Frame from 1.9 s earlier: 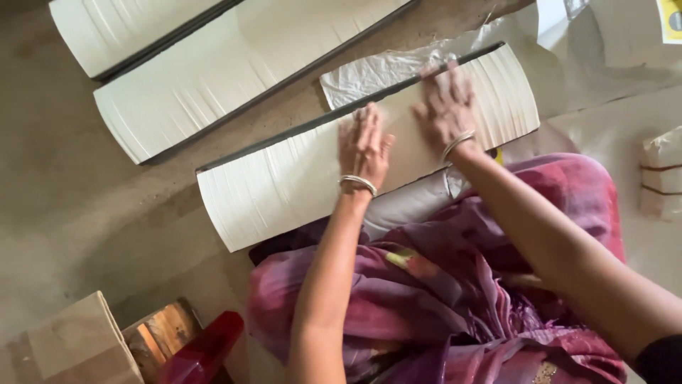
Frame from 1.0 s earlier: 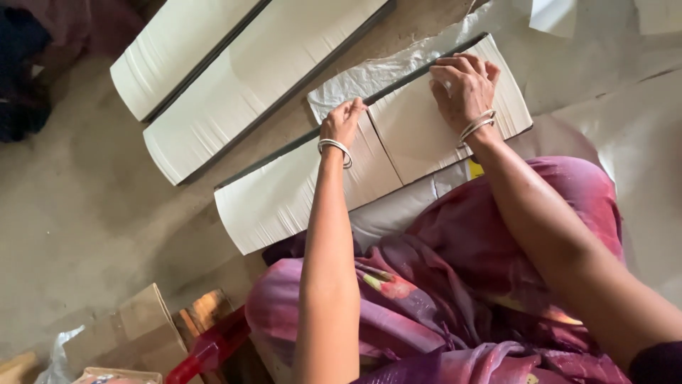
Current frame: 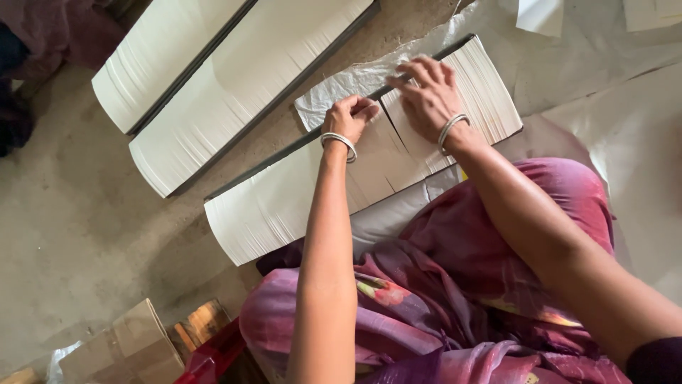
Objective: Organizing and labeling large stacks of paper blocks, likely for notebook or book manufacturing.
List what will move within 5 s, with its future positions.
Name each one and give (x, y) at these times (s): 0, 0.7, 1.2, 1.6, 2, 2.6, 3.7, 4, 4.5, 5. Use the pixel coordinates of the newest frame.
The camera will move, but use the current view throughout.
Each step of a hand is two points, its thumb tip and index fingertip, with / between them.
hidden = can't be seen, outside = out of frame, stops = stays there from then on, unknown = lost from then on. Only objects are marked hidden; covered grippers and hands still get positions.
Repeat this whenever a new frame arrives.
left hand: (377, 103)/(369, 105) (368, 101)/(371, 97) (366, 147)/(367, 113) (356, 150)/(326, 131) (317, 166)/(279, 156) (284, 170)/(276, 156) (285, 158)/(286, 160) (280, 152)/(290, 157) (218, 161)/(227, 158) (298, 160)/(291, 155)
right hand: (408, 91)/(395, 73) (394, 109)/(383, 89) (389, 111)/(376, 78) (397, 107)/(392, 71) (371, 134)/(367, 95) (378, 138)/(375, 104) (343, 170)/(331, 142) (344, 145)/(347, 121) (372, 102)/(365, 116) (504, 108)/(514, 92)

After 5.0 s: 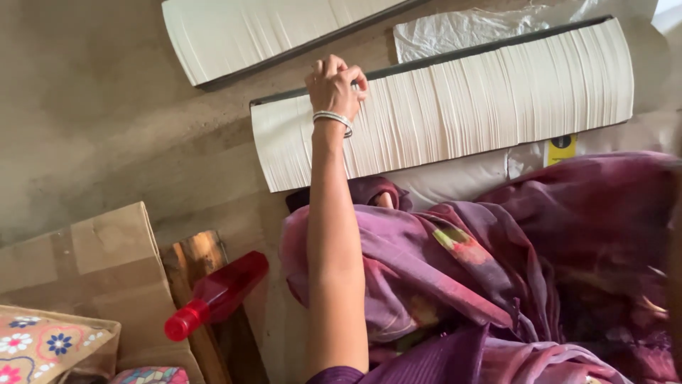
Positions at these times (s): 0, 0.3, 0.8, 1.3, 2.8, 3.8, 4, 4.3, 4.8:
left hand: (366, 96)/(363, 88) (345, 88)/(348, 89) (363, 75)/(344, 78) (167, 115)/(134, 127) (338, 93)/(338, 92) (377, 73)/(371, 90) (409, 80)/(399, 81) (411, 87)/(402, 88) (456, 131)/(447, 93)
right hand: (621, 96)/(636, 83) (518, 113)/(532, 98) (528, 109)/(540, 93) (530, 108)/(540, 94) (520, 111)/(530, 98) (516, 107)/(527, 99) (513, 108)/(524, 99) (513, 106)/(522, 96) (476, 104)/(497, 68)

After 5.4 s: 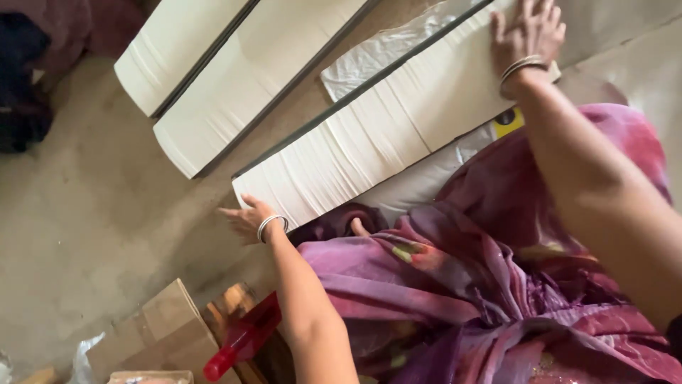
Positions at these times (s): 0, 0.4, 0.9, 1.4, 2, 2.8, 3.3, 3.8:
long dark tray packed with white paper sheets: (396, 119) (389, 121) (406, 113) (403, 116) (393, 129) (381, 109) (372, 103) (377, 91)
left hand: (242, 194)/(220, 212) (213, 220)/(231, 222) (210, 241)/(229, 228) (218, 250)/(234, 231) (233, 214)/(245, 246) (362, 125)/(337, 106) (506, 37)/outside (522, 29)/(523, 7)
right hand: (494, 13)/outside outside/(565, 10) outside outside outside/(550, 11) (510, 32)/(518, 18) (506, 51)/(521, 22) outside

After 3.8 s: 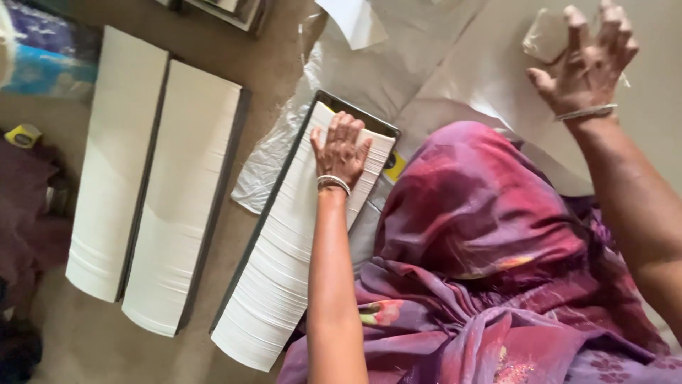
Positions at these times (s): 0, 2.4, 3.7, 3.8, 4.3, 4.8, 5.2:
white block tied with rubber bands: (565, 45) (574, 136) stops
small bundle of paper labels: hidden outside (440, 35) (449, 55) (490, 27) (333, 110) (348, 121)
left hand: (370, 138)/(360, 123) (357, 147)/(348, 133) (360, 144)/(352, 130) (361, 143)/(353, 130) (361, 146)/(353, 131) (357, 144)/(350, 127) (351, 138)/(345, 114)
right hand: (529, 76)/(564, 26) outside (468, 51)/(470, 33) (475, 58)/(473, 40) (445, 63)/(444, 53) (352, 115)/(344, 103) (374, 126)/(372, 115)

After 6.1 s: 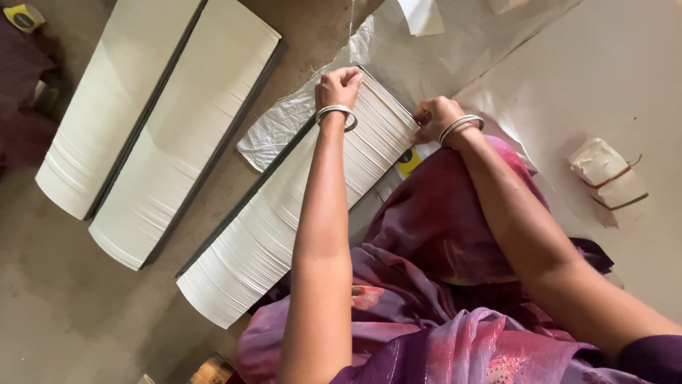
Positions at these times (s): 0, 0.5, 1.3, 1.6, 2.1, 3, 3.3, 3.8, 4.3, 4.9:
long dark tray packed with white paper sheets: (296, 201) (296, 201) (296, 201) (293, 206) (268, 239) (196, 344) stops
white block tied with rubber bands: (608, 178) (608, 178) (286, 139) (291, 163) (298, 199) (207, 269) (149, 312) (185, 359) (178, 366) outside
left hand: (362, 74)/(357, 70) (364, 145)/(337, 116) (291, 229)/(288, 222) (198, 325)/(206, 321) (202, 313)/(221, 307) (191, 298)/(194, 305) (175, 308)/(173, 309) (163, 350)/(164, 337) (168, 379)/(177, 360) (166, 365)/(170, 348)
right hand: (414, 140)/(418, 119) (439, 116)/(454, 89) (331, 114)/(315, 85) (337, 85)/(329, 69) (349, 157)/(322, 128) (253, 194)/(223, 175) (250, 239)/(217, 236) (248, 280)/(231, 263) (246, 294)/(210, 303) (195, 303)/(155, 305)

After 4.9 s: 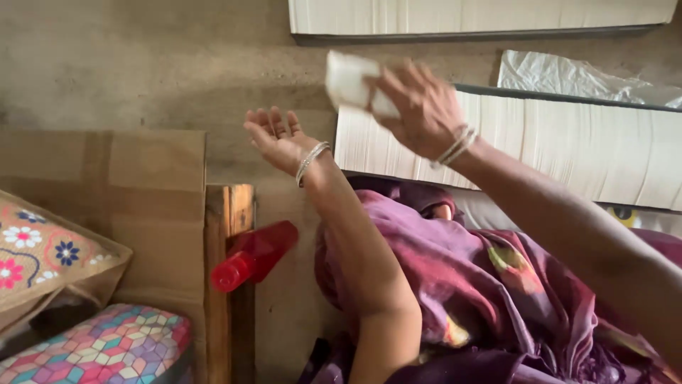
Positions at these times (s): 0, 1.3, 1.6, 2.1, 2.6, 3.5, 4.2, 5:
white block tied with rubber bands: (364, 85) (475, 124) (476, 148) (545, 163) (604, 164) outside (662, 147) (598, 83)
left hand: (247, 125)/(250, 115) (367, 100)/(351, 86) (371, 104)/(358, 90) (375, 108)/(363, 93) (369, 100)/(359, 88) (352, 93)/(345, 90) (346, 92)/(338, 89) (338, 105)/(304, 115)
right hand: (375, 116)/(367, 72) (466, 169)/(472, 145) (473, 185)/(492, 152) (515, 201)/(537, 182) (567, 164)/(635, 152) outside (648, 161)/outside (573, 106)/(619, 64)

